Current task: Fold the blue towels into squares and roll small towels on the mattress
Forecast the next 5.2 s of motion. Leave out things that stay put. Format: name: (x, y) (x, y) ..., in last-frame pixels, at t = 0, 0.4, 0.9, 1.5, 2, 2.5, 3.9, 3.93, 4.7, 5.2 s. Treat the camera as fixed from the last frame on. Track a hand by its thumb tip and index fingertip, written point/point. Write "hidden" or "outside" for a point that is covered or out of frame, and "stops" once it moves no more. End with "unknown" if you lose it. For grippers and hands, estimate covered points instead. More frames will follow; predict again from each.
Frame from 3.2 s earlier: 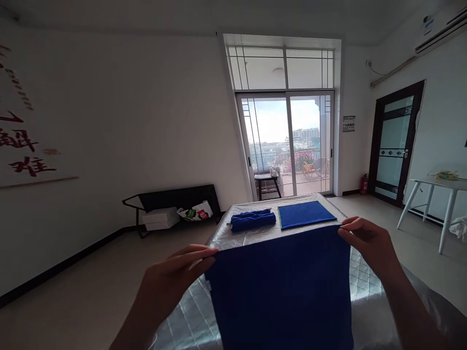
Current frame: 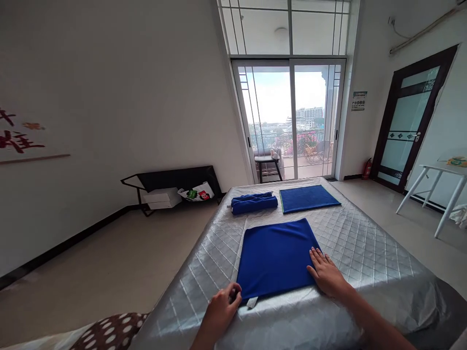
left hand: (239, 292)/(242, 294) (236, 298)/(239, 300) (289, 239)/(290, 234) (255, 236)/(252, 229) (254, 235)/(249, 229) (250, 233)/(250, 228) (243, 233)/(244, 235) (243, 233)/(244, 235) (244, 232)/(245, 233) (243, 230)/(245, 229)
right hand: (307, 265)/(308, 251) (296, 228)/(297, 221) (295, 229)/(297, 221) (295, 229)/(296, 221) (296, 229)/(298, 221) (296, 228)/(299, 220) (306, 221)/(303, 217) (306, 221)/(303, 217) (306, 220)/(303, 218) (304, 224)/(303, 218)

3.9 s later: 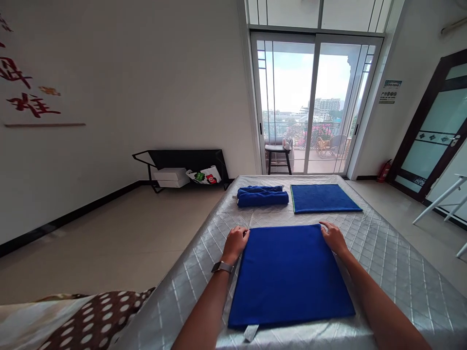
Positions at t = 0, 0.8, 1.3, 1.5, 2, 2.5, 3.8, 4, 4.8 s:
left hand: (248, 230)/(249, 232) (249, 229)/(250, 230) (249, 226)/(251, 225) (259, 228)/(262, 225) (263, 234)/(262, 225) (314, 237)/(313, 227) (260, 232)/(256, 224) (263, 233)/(259, 224) (264, 248)/(257, 238)
right hand: (322, 226)/(318, 220) (322, 225)/(317, 222) (319, 229)/(318, 222) (313, 230)/(314, 221) (310, 232)/(313, 223) (312, 236)/(312, 224) (313, 235)/(315, 224) (312, 243)/(315, 231) (313, 243)/(316, 231)

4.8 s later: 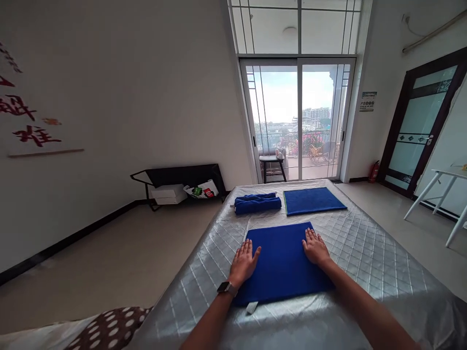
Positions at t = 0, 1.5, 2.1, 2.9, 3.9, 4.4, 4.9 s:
left hand: (260, 248)/(254, 240) (253, 276)/(246, 260) (274, 270)/(269, 254) (255, 280)/(248, 263) (287, 255)/(281, 243) (281, 242)/(275, 233) (262, 243)/(253, 236)
right hand: (303, 239)/(306, 229) (308, 254)/(308, 242) (310, 271)/(311, 255) (310, 272)/(312, 255) (304, 241)/(307, 231) (304, 241)/(306, 231) (301, 231)/(303, 223)

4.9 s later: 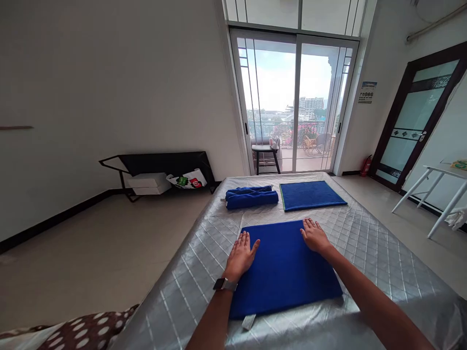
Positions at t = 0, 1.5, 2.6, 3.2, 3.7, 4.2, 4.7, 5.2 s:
left hand: (258, 242)/(248, 234) (256, 234)/(249, 226) (293, 233)/(286, 224) (260, 236)/(248, 229) (258, 237)/(249, 229) (294, 246)/(292, 235) (268, 243)/(261, 233) (260, 246)/(249, 235)

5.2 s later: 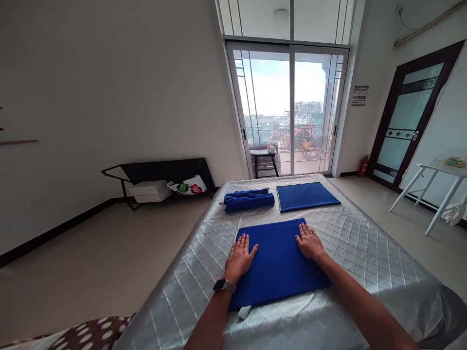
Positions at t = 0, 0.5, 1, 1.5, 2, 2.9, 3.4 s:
left hand: (256, 245)/(246, 236) (254, 246)/(246, 236) (254, 247)/(245, 236) (302, 229)/(298, 221) (246, 238)/(237, 232) (290, 244)/(286, 234) (262, 263)/(258, 249)
right hand: (296, 235)/(299, 224) (295, 234)/(299, 224) (293, 226)/(297, 217) (296, 229)/(297, 219) (295, 226)/(298, 217) (300, 243)/(303, 231) (299, 243)/(303, 231)

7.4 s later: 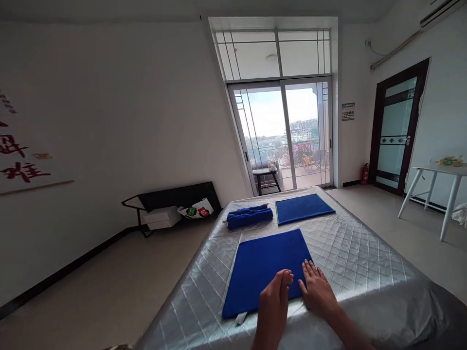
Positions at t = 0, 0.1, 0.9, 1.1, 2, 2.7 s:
left hand: (288, 275)/(294, 275) (300, 272)/(305, 276) unknown
right hand: (300, 279)/(302, 262) (302, 281)/(302, 262) (300, 279)/(300, 262) (301, 279)/(301, 262) (301, 279)/(302, 262) (296, 250)/(295, 239)

